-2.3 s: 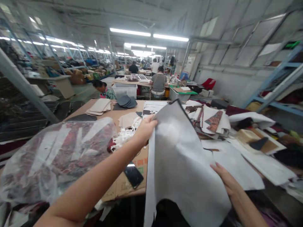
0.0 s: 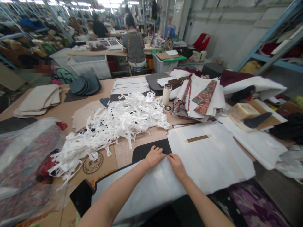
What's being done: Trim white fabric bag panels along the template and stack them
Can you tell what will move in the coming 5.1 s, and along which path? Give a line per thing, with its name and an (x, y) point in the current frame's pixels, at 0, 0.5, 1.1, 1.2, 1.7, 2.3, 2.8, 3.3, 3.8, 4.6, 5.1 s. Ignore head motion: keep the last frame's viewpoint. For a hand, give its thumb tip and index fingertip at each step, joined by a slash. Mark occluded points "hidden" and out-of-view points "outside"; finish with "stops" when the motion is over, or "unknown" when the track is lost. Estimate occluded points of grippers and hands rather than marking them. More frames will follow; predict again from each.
white fabric panel with brown edge: (141, 188) (142, 185) (146, 185) (146, 185) (144, 188) (141, 197) (140, 195) (140, 196) (140, 198) (139, 198) (141, 194)
left hand: (163, 157)/(166, 155) (154, 154)/(154, 151) (153, 157)/(154, 157) (151, 159)/(152, 157) (140, 166)/(143, 163) (118, 178)/(122, 174) (105, 180)/(109, 178) (108, 180)/(111, 175) (107, 182)/(111, 180) (97, 183)/(100, 182) (95, 188)/(98, 185)
right hand: (170, 159)/(166, 156) (167, 153)/(164, 154) (158, 156)/(155, 155) (160, 156)/(156, 155) (154, 161)/(149, 160) (136, 169)/(132, 169) (120, 173)/(118, 173) (120, 170)/(119, 172) (119, 176)/(115, 175) (110, 179)/(108, 179) (104, 179)/(104, 179)

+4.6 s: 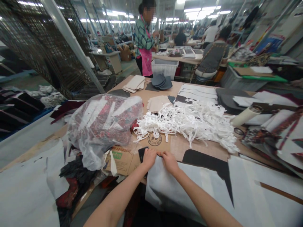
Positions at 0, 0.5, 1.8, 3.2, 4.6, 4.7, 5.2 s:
white fabric panel with brown edge: (186, 191) (188, 189) (189, 188) outside hidden hidden hidden
tangled bunch of white fabric trimmings: (186, 122) (186, 122) (186, 122) (186, 122) (176, 123) (177, 122) (184, 116)
left hand: (156, 154)/(156, 155) (154, 156)/(155, 156) (152, 155)/(154, 155) outside (176, 141)/(176, 133) (186, 138)/(182, 128) (182, 108)/(182, 108)

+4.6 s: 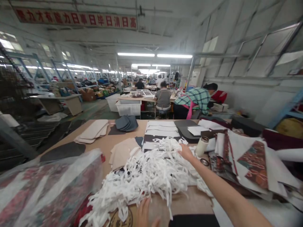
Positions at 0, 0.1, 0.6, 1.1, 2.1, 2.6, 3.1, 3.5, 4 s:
tangled bunch of white fabric trimmings: (149, 173) (149, 173) (153, 167) (108, 138) (103, 161) stops
white fabric panel with dark maroon slot: hidden hidden (182, 167) (182, 167) (173, 171) (189, 159) outside outside outside
left hand: (153, 216)/(150, 200) (164, 204)/(156, 186) (148, 162)/(149, 160) (97, 125)/(89, 124) (145, 175)/(144, 176) (145, 164)/(146, 164) outside outside outside
right hand: (179, 151)/(179, 144) (178, 149)/(181, 142) (180, 137)/(180, 135) (143, 130)/(142, 124) (194, 167)/(195, 166) unknown

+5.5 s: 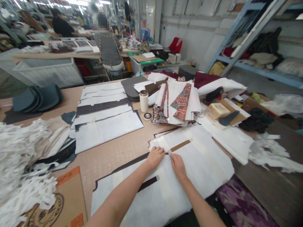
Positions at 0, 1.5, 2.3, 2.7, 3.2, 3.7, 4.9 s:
white fabric panel with dark maroon slot: (144, 194) (145, 194) (145, 194) (145, 197) (139, 203) (141, 203) (143, 199)
left hand: (164, 155)/(165, 154) (163, 155)/(165, 155) (155, 158)/(157, 155) (137, 169)/(140, 164) (128, 165)/(129, 166) (119, 174)/(122, 170) (101, 180)/(105, 179)
right hand: (172, 158)/(169, 154) (169, 158)/(165, 155) (162, 155)/(158, 153) (166, 156)/(160, 151) (140, 163)/(137, 160) (129, 171)/(124, 169) (110, 176)/(109, 178)

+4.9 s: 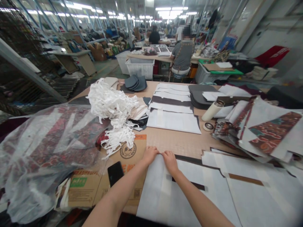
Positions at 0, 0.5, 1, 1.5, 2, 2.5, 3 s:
left hand: (158, 153)/(159, 154) (156, 152)/(156, 153) (154, 158)/(154, 158) (153, 160)/(155, 156) (153, 160)/(155, 156) (151, 157)/(153, 157) (156, 155)/(157, 155)
right hand: (164, 155)/(162, 155) (160, 153)/(160, 154) (160, 156)/(157, 154) (160, 158)/(155, 154) (160, 158)/(155, 154) (161, 154)/(158, 152) (158, 155)/(158, 155)

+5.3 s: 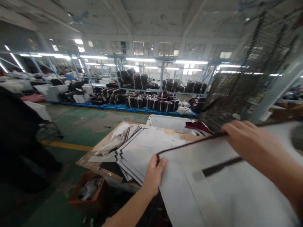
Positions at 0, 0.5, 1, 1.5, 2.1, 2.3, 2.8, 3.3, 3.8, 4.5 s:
white fabric panel with dark maroon slot: (227, 186) (150, 146) hidden hidden hidden hidden hidden hidden hidden hidden
right hand: (215, 125)/(209, 125) (188, 186)/(185, 183) unknown

